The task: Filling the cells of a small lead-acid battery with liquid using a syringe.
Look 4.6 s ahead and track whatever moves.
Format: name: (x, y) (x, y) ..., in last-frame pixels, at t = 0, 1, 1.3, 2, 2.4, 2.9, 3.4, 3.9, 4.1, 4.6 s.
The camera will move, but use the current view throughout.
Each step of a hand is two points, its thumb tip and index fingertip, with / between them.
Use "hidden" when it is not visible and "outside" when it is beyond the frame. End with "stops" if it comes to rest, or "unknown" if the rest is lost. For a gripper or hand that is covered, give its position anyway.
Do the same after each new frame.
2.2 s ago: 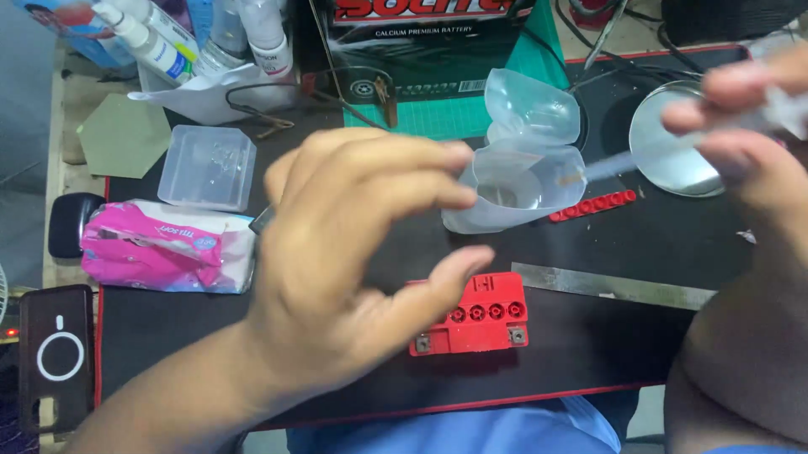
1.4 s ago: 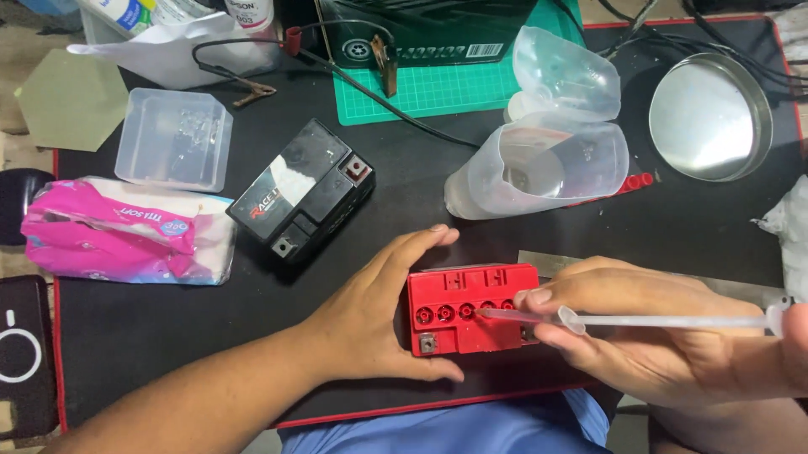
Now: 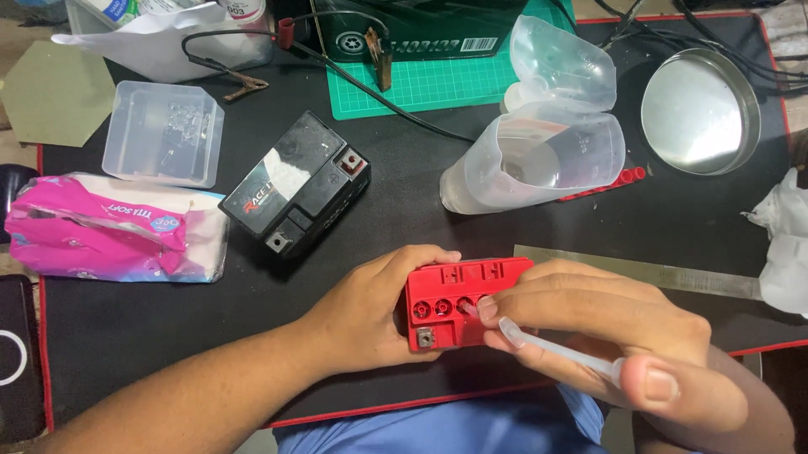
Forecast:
clear plastic syringe: (518, 334) (512, 329) (509, 328) (505, 325) (501, 323) (498, 318) (574, 339) (674, 341) (649, 279) (718, 80)
left hand: (442, 352)/(447, 258) (442, 352)/(449, 258) (442, 353)/(448, 258) (443, 352)/(447, 259) (442, 353)/(448, 258) (442, 352)/(448, 257) (439, 354)/(446, 260) (422, 406)/(390, 282) (474, 401)/(446, 330) (736, 151)/(726, 100)
right hand: (613, 350)/(495, 333) (561, 355)/(497, 332) (551, 351)/(497, 326) (531, 347)/(507, 324) (524, 348)/(524, 336) (514, 338)/(522, 330) (647, 367)/(585, 338) (744, 377)/(714, 323) (689, 297)/(702, 273) (745, 83)/outside

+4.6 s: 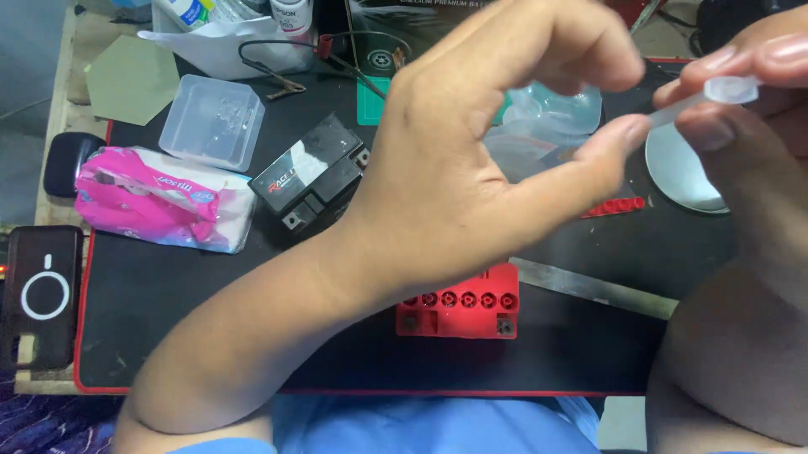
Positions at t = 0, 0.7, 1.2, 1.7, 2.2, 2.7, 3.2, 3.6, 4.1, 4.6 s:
clear plastic syringe: (675, 111) (574, 96) (545, 127) (551, 113) (558, 106) (569, 106) stops
left hand: (619, 150)/(608, 110) (568, 119)/(572, 68) (534, 138)/(569, 61) (544, 130)/(553, 84) (547, 130)/(546, 98) (549, 132)/(543, 105) stops
right hand: (698, 115)/(750, 71) (576, 115)/(601, 84) (569, 137)/(562, 126) (572, 106)/(566, 112) (585, 89)/(585, 97) (636, 74)/(660, 79) (618, 81)/(648, 85) (623, 82)/(653, 87) (621, 74)/(655, 86) (620, 78)/(664, 84)

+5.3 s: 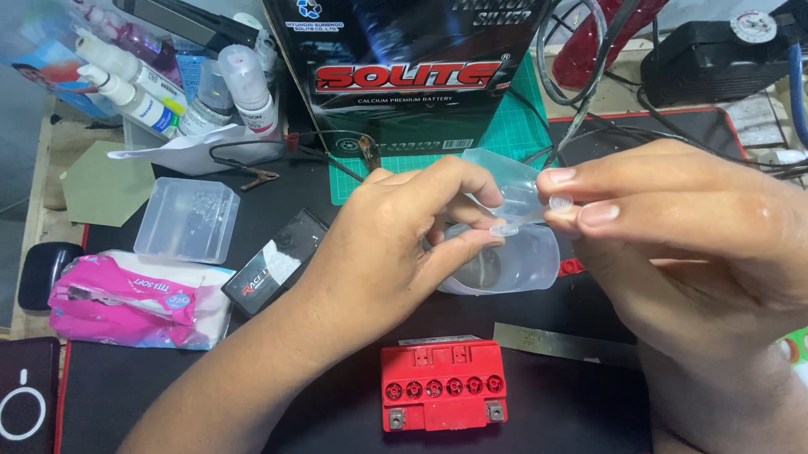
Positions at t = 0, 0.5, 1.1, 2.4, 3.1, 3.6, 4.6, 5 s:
clear plastic syringe: (505, 228) (505, 230) (508, 231) (651, 368) (477, 404) (449, 426) stops
left hand: (502, 238)/(487, 218) (503, 239)/(488, 219) (507, 238)/(494, 214) (393, 404)/(337, 428) (371, 397)/(338, 404) (376, 377)/(347, 386) (401, 446)/(358, 380) (402, 442)/(360, 381)
right hand: (557, 207)/(594, 224) (551, 220)/(592, 214) (519, 253)/(565, 142) (681, 366)/(631, 331) (518, 412)/(464, 399) outside/(444, 416) outside/(440, 422) outside/(443, 420)

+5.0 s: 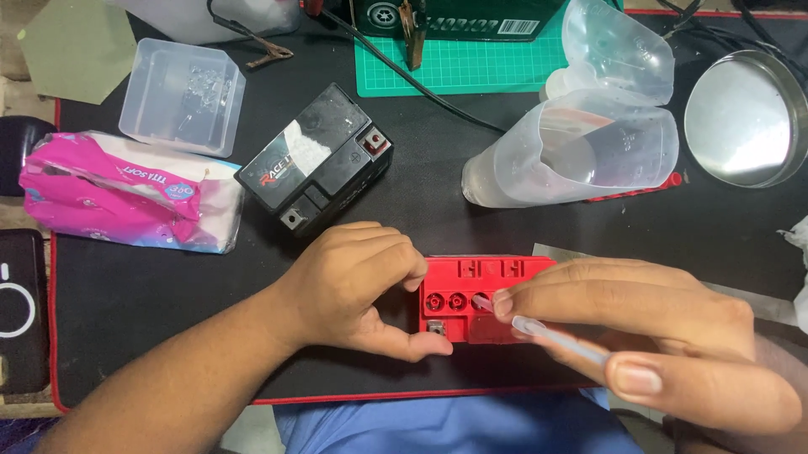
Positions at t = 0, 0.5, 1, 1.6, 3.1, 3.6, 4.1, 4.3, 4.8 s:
clear plastic syringe: (532, 328) (527, 326) (519, 322) (516, 322) (709, 227) (737, 160) (782, 55) (718, 69) (685, 79)
left hand: (453, 352)/(406, 287) (451, 366)/(405, 289) (449, 367)/(404, 287) (450, 363)/(405, 287) (422, 294)/(417, 296) (504, 176)/(535, 127) (746, 82)/outside (709, 80)/(726, 31) (663, 88)/(693, 41)
right hand: (615, 368)/(516, 328) (585, 353)/(532, 331) (575, 355)/(573, 338) (559, 348)/(565, 336) outside/(772, 179) unknown

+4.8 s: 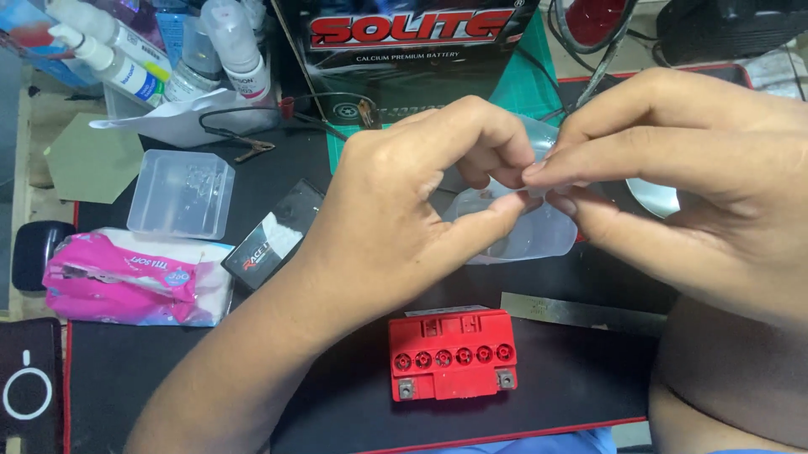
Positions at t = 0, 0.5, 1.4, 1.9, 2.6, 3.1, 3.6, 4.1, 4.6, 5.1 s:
clear plastic syringe: (535, 189) (526, 188) (519, 179) (522, 180) (525, 185) (525, 184) (530, 192) stops
left hand: (520, 197)/(522, 172) (516, 193)/(526, 167) (511, 194)/(496, 178) (510, 197)/(495, 179) (512, 202)/(495, 182) (512, 204)/(495, 181) (517, 207)/(518, 193) (517, 208)/(511, 203) (519, 209)/(510, 202) (516, 205)/(506, 198)
right hand: (554, 185)/(530, 169) (541, 198)/(539, 190) (534, 177)/(539, 173) (552, 172)/(571, 152) (559, 164)/(605, 132) (570, 158)/(639, 119) (575, 153)/(606, 132) (593, 161)/(621, 118) (570, 190)/(587, 100) (558, 199)/(563, 105)

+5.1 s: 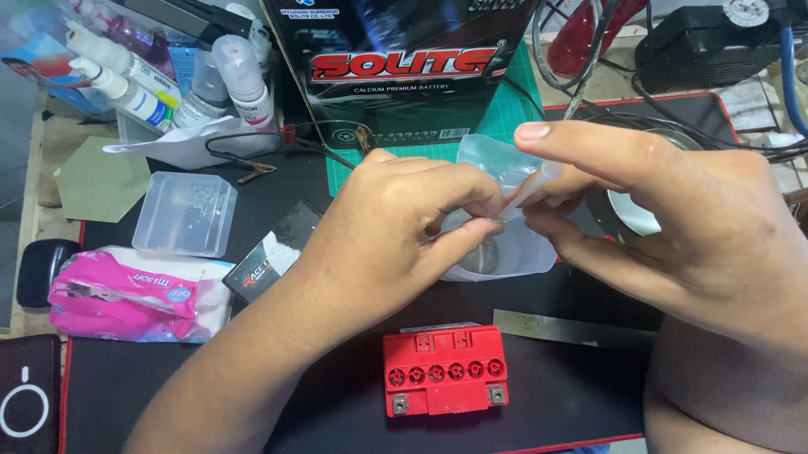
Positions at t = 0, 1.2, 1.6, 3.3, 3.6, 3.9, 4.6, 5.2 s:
clear plastic syringe: (508, 212) (513, 220) (510, 223) hidden (553, 390) (494, 397) (497, 395) (486, 395)
left hand: (498, 224)/(488, 218) (505, 227)/(478, 216) (508, 228)/(459, 223) (399, 395)/(407, 306) (387, 394)/(414, 307) (368, 409)/(414, 320) (381, 405)/(418, 321) (388, 410)/(424, 330)
right hand: (537, 219)/(535, 136) (531, 246)/(563, 105) (530, 243)/(578, 105) unknown

